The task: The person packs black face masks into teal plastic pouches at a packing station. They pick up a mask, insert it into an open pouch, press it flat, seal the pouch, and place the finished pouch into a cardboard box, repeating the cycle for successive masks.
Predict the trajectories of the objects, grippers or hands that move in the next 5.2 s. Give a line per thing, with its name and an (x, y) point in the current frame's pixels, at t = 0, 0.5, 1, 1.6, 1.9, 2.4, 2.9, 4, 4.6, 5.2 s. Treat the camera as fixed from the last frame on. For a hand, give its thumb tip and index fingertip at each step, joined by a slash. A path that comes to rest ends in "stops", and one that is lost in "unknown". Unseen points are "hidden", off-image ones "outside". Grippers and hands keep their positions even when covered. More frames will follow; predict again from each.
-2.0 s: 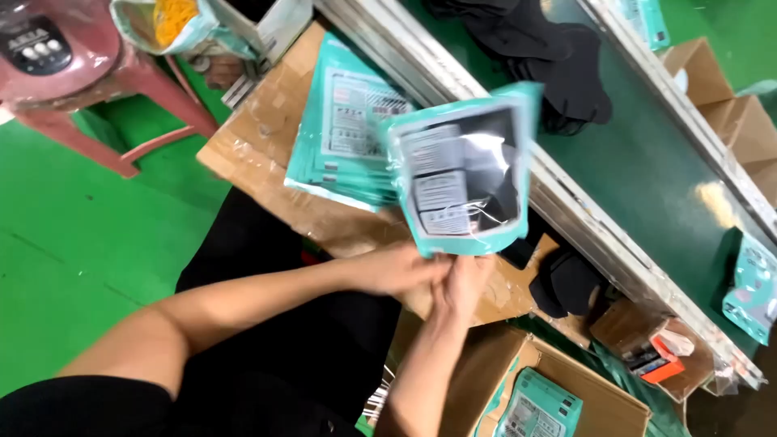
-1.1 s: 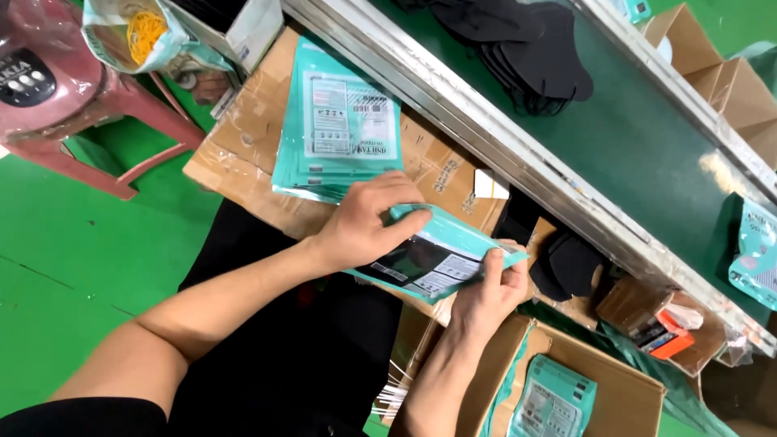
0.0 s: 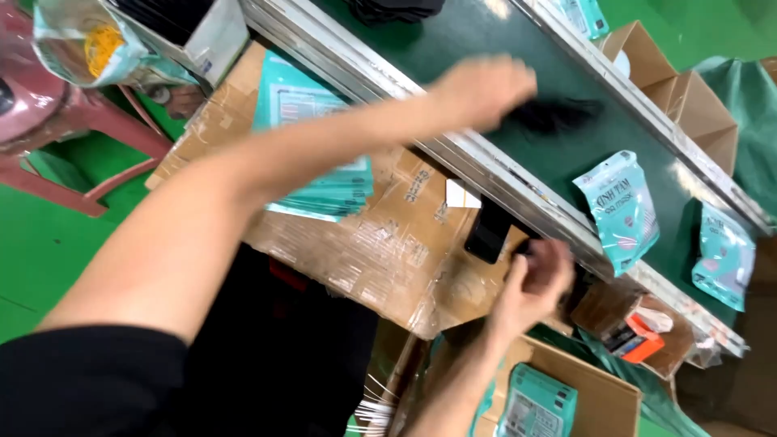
teal plastic pouch: (318, 134) (318, 134) (292, 141) (301, 144) (348, 164) (400, 161) (397, 222) (419, 276) (621, 199) (621, 199)
stack of black face masks: (546, 114) (408, 253) (423, 227) (341, 205) (358, 231) (406, 219) (382, 229) (411, 293) hidden hidden
stack of black face masks: hidden hidden hidden (496, 81) (496, 81) (496, 81) (496, 81) (496, 81) (520, 54) (444, 259)
left hand: (503, 102)/(521, 91) (383, 271)/(403, 201) (303, 186)/(308, 175) (328, 187)/(327, 169) (336, 203)/(339, 190) (376, 223)/(379, 202) (384, 298)/(389, 280) (412, 257)/(413, 248) (483, 75)/(512, 46) (414, 260)/(447, 212)
right hand: (519, 252)/(541, 237) (392, 263)/(419, 247) (452, 232)/(459, 214) (367, 189)/(379, 177) (374, 220)/(387, 220) (424, 227)/(449, 220) (415, 272)/(420, 265) (451, 280)/(456, 275) (518, 259)/(543, 248) (426, 265)/(470, 236)

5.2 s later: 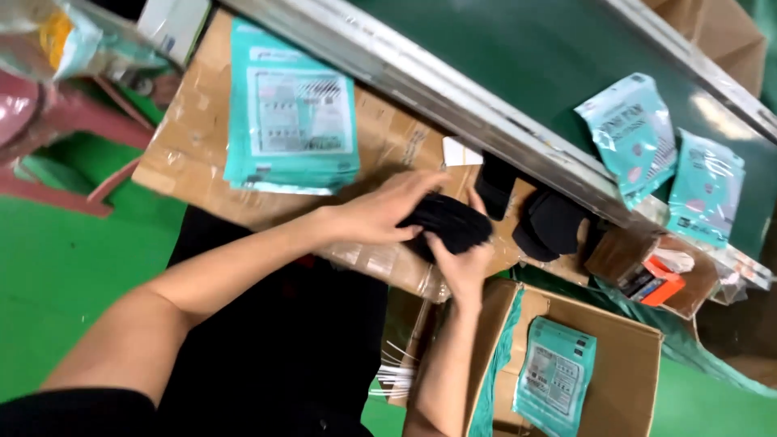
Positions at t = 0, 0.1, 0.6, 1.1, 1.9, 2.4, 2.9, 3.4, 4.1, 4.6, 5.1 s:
teal plastic pouch: (297, 115) (297, 115) (297, 115) (323, 127) (423, 140) (401, 198) (413, 240) (416, 235) (636, 143) stops
stack of black face masks: (447, 222) (421, 220) (430, 208) (355, 197) (419, 192) (401, 220) (379, 255) (387, 251) hidden hidden hidden
stack of black face masks: hidden hidden hidden hidden (442, 2) (442, 2) (442, 2) (442, 2) outside (438, 230) (401, 225)
left hand: (418, 228)/(445, 174) (393, 247)/(404, 168) (328, 190)/(333, 176) (321, 179)/(324, 166) (391, 204)/(393, 184) (385, 227)/(392, 197) (381, 201)/(367, 197) (391, 213)/(386, 205) (475, 41)/(501, 7) (403, 250)/(416, 171) (381, 246)/(389, 185)
right hand: (432, 232)/(472, 197) (406, 238)/(433, 207) (436, 219)/(447, 204) (377, 190)/(386, 169) (434, 224)/(443, 208) (417, 231)/(425, 217) (493, 227)/(485, 241) (461, 231)/(465, 220) (505, 213)/(518, 198) (439, 238)/(467, 220) (418, 237)/(433, 216)

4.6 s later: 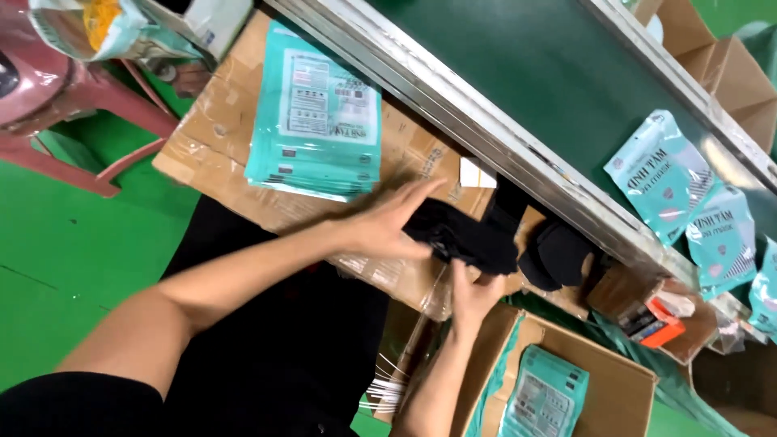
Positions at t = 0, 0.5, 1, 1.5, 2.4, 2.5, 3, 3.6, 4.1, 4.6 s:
teal plastic pouch: (322, 103) (322, 103) (306, 109) (375, 162) (408, 200) (395, 220) (425, 261) (487, 233) (664, 153) (664, 153)
stack of black face masks: (461, 237) (425, 229) (351, 180) (388, 215) (390, 196) (391, 208) (395, 273) (449, 234) hidden hidden
stack of black face masks: hidden hidden hidden hidden (505, 43) (505, 43) (505, 43) (505, 43) (542, 50) (525, 236)
left hand: (422, 254)/(443, 178) (401, 248)/(416, 189) (343, 155)/(343, 147) (381, 213)/(380, 206) (415, 262)/(436, 239) (430, 251)/(439, 229) (408, 219)/(395, 214) (454, 193)/(454, 171) (501, 82)/(535, 47) (461, 224)/(480, 205)
right hand: (455, 246)/(485, 231) (435, 243)/(450, 224) (394, 175)/(394, 163) (410, 208)/(428, 217) (441, 237)/(447, 233) (428, 249)/(438, 238) (508, 253)/(506, 259) (528, 234)/(534, 237) (515, 223)/(532, 207) (575, 237)/(583, 219)

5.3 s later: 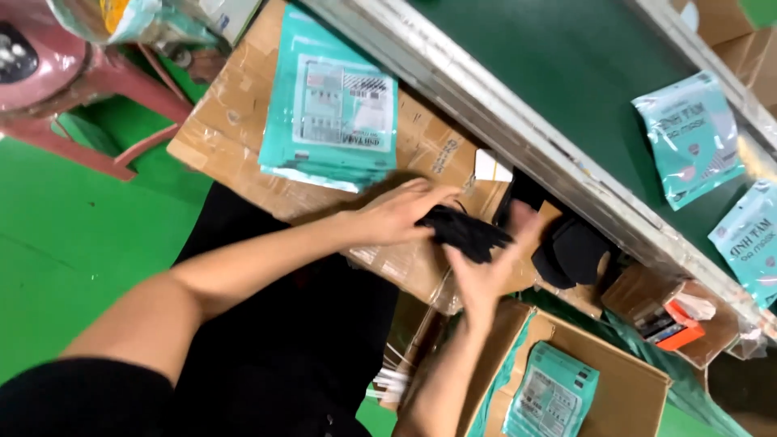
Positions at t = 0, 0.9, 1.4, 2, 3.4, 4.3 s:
teal plastic pouch: (338, 109) (332, 109) (385, 148) (440, 155) (445, 243) (661, 162)
stack of black face masks: (465, 232) (390, 189) (396, 212) (461, 175) (426, 251) hidden
stack of black face masks: hidden hidden hidden (496, 8) (496, 8) (574, 179)
left hand: (433, 235)/(461, 191) (358, 164)/(369, 151) (399, 193)/(400, 184) (430, 213)/(431, 188) (455, 212)/(450, 201) (530, 156)/(561, 145)
right hand: (448, 237)/(541, 212) (434, 189)/(441, 177) (419, 200)/(437, 205) (440, 228)/(439, 216) (498, 238)/(507, 231) (549, 233)/(660, 236)

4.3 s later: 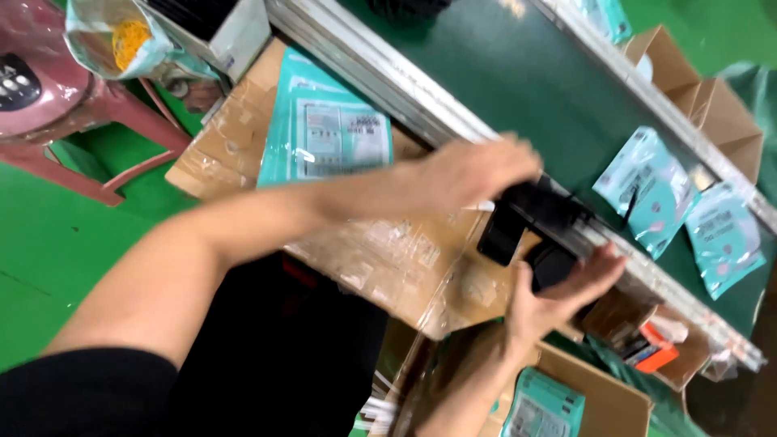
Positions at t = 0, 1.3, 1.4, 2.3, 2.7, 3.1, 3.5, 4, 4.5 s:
teal plastic pouch: (340, 136) (328, 144) (324, 145) (394, 170) (373, 148) (388, 215) (407, 248) (400, 268) (633, 199)
stack of black face masks: (544, 206) (396, 213) (358, 201) (400, 231) (405, 194) (396, 221) (386, 250) (385, 275) hidden
left hand: (504, 183)/(532, 173) (334, 194)/(345, 186) (346, 205)/(362, 184) (362, 211)/(355, 186) (387, 205)/(387, 188) (410, 257)/(422, 233) (407, 200)/(408, 185) (403, 231)/(400, 221) (461, 46)/(488, 14)
right hand: (523, 256)/(623, 261) (426, 208)/(432, 191) (390, 200)/(389, 185) (423, 227)/(433, 226) (418, 238)/(420, 224) (424, 249)/(432, 239) (489, 256)/(493, 254) (482, 251)/(478, 251) (615, 227)/(691, 233)

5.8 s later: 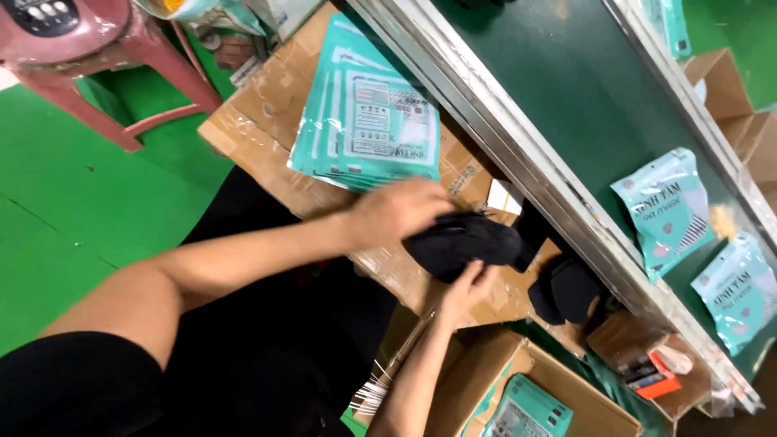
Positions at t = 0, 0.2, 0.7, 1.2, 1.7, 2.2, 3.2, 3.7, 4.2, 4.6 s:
teal plastic pouch: (388, 124) (388, 146) (408, 145) (471, 154) (474, 179) (487, 229) (698, 228) (712, 211) stops
stack of black face masks: (464, 244) (475, 239) (404, 224) (441, 222) (508, 182) (498, 247) hidden hidden hidden hidden
stack of black face masks: hidden hidden hidden hidden hidden (538, 26) (538, 26) (586, 82) (479, 264) (471, 259)
left hand: (429, 233)/(456, 202) (388, 185)/(389, 181) (413, 181)/(408, 177) (440, 206)/(447, 192) (463, 254)/(473, 243) (473, 195)/(470, 185) (515, 58)/(538, 38) (566, 100)/(588, 87) (438, 279)/(472, 212) (440, 260)/(464, 206)
right hand: (472, 257)/(485, 245) (500, 245)/(512, 234) (447, 214)/(449, 206) (470, 218)/(484, 207) (490, 240)/(480, 233) (542, 269)/(575, 263) (660, 259)/(723, 270) (545, 260)/(558, 248) (458, 263)/(520, 245) (453, 264)/(501, 246)

